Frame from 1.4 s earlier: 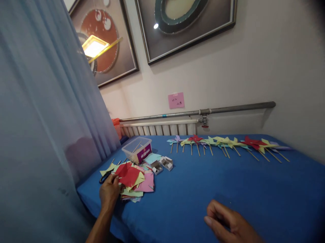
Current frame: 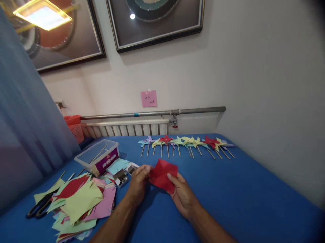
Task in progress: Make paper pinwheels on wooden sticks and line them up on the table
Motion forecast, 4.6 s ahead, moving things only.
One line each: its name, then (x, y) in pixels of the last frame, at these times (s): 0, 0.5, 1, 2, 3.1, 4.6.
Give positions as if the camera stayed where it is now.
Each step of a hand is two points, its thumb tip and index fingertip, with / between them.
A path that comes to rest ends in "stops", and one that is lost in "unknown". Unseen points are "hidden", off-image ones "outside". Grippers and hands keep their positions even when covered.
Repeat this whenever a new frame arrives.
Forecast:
red paper square with diagonal cuts: (164, 175) (163, 180) (165, 182) (162, 182) (158, 183) (160, 185)
left hand: (152, 167)/(154, 172) (154, 171)/(154, 172) (155, 177)/(162, 179) (161, 181)/(155, 183) (157, 180)/(150, 181) (163, 182)/(154, 183)
right hand: (166, 172)/(164, 168) (163, 173)/(160, 174) (165, 172)/(162, 177) (161, 181)/(160, 175) (160, 184)/(160, 189) (161, 182)/(161, 165)

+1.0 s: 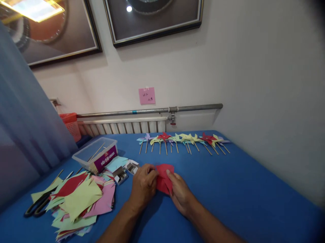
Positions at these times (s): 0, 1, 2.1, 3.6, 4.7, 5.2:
red paper square with diagonal cuts: (164, 178) (161, 178) (157, 179) (159, 181) (158, 178) (158, 178)
left hand: (154, 173)/(161, 175) (160, 177)/(154, 179) (156, 176)/(149, 177) (162, 178)/(153, 179) (160, 174)/(152, 178) (160, 173)/(156, 175)
right hand: (164, 168)/(161, 173) (160, 177)/(158, 171) (159, 180)/(159, 185) (160, 178)/(160, 162) unknown

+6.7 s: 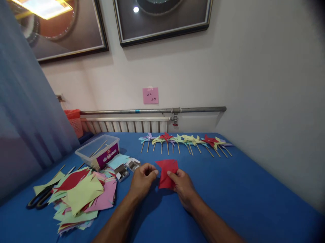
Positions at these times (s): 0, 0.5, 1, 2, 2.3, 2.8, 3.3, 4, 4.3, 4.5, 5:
left hand: (159, 171)/(157, 175) (161, 189)/(171, 176) (162, 179)/(166, 179) (162, 177)/(164, 181) (160, 177)/(162, 181) (158, 176)/(159, 180) (154, 171)/(158, 167) (159, 173)/(164, 176) (160, 175)/(165, 176) (160, 174)/(165, 176) (157, 169)/(154, 163)
right hand: (166, 170)/(165, 171) (168, 169)/(168, 169) (165, 170)/(166, 170) (163, 173)/(162, 173) (162, 173)/(161, 174) (161, 174)/(160, 175) (160, 177)/(159, 177) (162, 174)/(164, 179) (162, 173)/(163, 178) (163, 171)/(164, 178) (162, 172)/(163, 175)

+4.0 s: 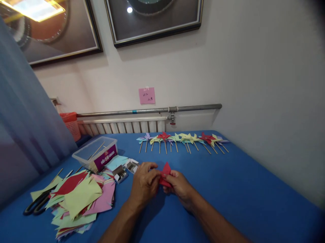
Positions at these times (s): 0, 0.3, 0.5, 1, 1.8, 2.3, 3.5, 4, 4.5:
left hand: (156, 173)/(161, 175) (158, 174)/(163, 175) (158, 174)/(163, 176) (155, 169)/(152, 163) (119, 171)/(121, 174) (125, 166)/(125, 168) (122, 174)/(125, 175) (122, 175)/(124, 176) (122, 172)/(123, 176)
right hand: (159, 173)/(162, 178) (160, 172)/(161, 178) (160, 170)/(161, 177) (159, 172)/(161, 174) (163, 168)/(166, 172) (163, 169)/(166, 172) (161, 170)/(163, 173) stops

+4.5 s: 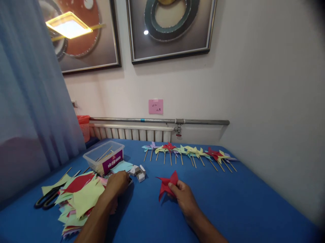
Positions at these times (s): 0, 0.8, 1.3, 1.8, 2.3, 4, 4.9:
small metal thumbtack: hidden hidden hidden (145, 179) (156, 187) (172, 181) (170, 181)
left hand: (127, 178)/(127, 182) (128, 174)/(128, 177) (129, 172)/(129, 176) (145, 177)/(143, 181) (158, 185)/(154, 187) (174, 180)/(172, 183) (173, 180)/(171, 181)
right hand: (166, 181)/(167, 185) (165, 181)/(167, 184) (166, 181)/(167, 185) (165, 181)/(168, 185) (168, 180)/(170, 184) stops

